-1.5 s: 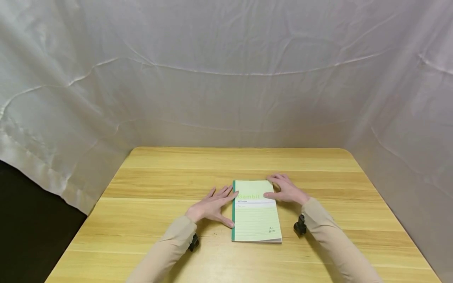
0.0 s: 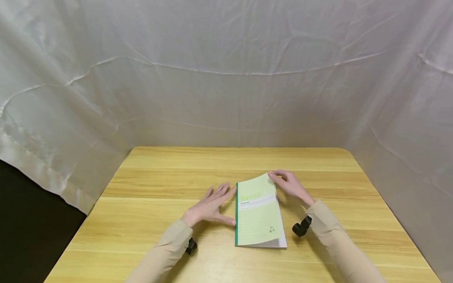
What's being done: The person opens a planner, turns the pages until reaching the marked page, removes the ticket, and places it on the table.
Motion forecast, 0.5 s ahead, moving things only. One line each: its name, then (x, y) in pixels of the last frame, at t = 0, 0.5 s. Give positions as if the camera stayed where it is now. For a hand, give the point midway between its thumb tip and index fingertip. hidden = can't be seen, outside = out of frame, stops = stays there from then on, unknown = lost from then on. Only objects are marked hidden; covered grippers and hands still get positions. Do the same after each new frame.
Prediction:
left hand: (236, 204) (235, 188)
right hand: (271, 174) (261, 170)

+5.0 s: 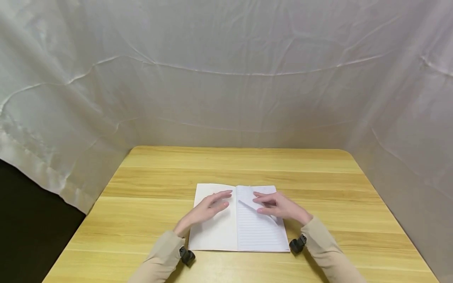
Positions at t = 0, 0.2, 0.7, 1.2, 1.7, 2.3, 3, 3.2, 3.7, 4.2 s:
left hand: (231, 197) (234, 199) (234, 200) (222, 196) (218, 198) (225, 202) unknown
right hand: (256, 207) (254, 208) (255, 204) (267, 194) (269, 193) (270, 192) (270, 191) (270, 191) (270, 192) (264, 199)

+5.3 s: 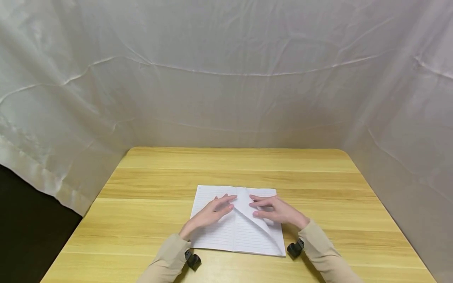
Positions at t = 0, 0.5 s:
right hand: (252, 210) (259, 203)

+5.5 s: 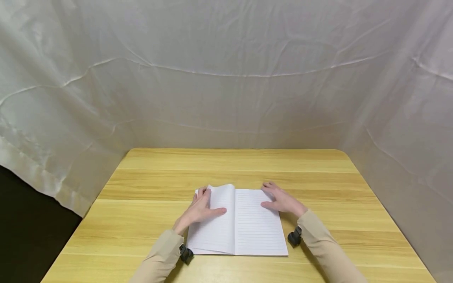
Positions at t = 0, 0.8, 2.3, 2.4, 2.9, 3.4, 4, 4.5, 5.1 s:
left hand: (219, 198) (215, 197) (227, 200) (228, 199) (231, 200) (235, 203) (225, 202) (219, 202) (229, 207)
right hand: (262, 195) (264, 193) (259, 200) (258, 203) (255, 209) (252, 211) (261, 203) (268, 200) (266, 196)

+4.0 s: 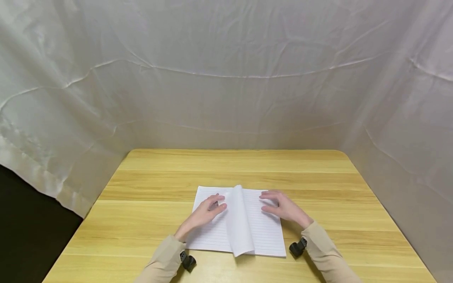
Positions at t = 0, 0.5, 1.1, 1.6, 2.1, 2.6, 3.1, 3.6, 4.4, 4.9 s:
left hand: (226, 202) (220, 203) (230, 208) (234, 217) unknown
right hand: (262, 203) (268, 200) (267, 196) (266, 195) (266, 193) (271, 192) (269, 192) (260, 202) (253, 210) (258, 204)

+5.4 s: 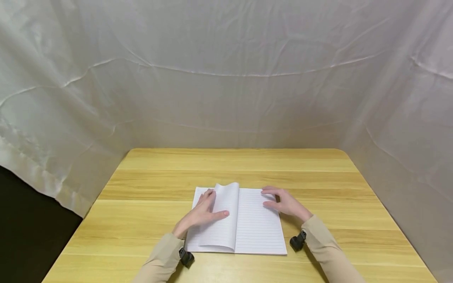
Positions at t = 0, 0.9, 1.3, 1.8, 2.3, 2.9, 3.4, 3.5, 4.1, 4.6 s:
right hand: (264, 198) (265, 193) (265, 191) (268, 191) (264, 194) (260, 201) (255, 206) (255, 206) (257, 202) (265, 197)

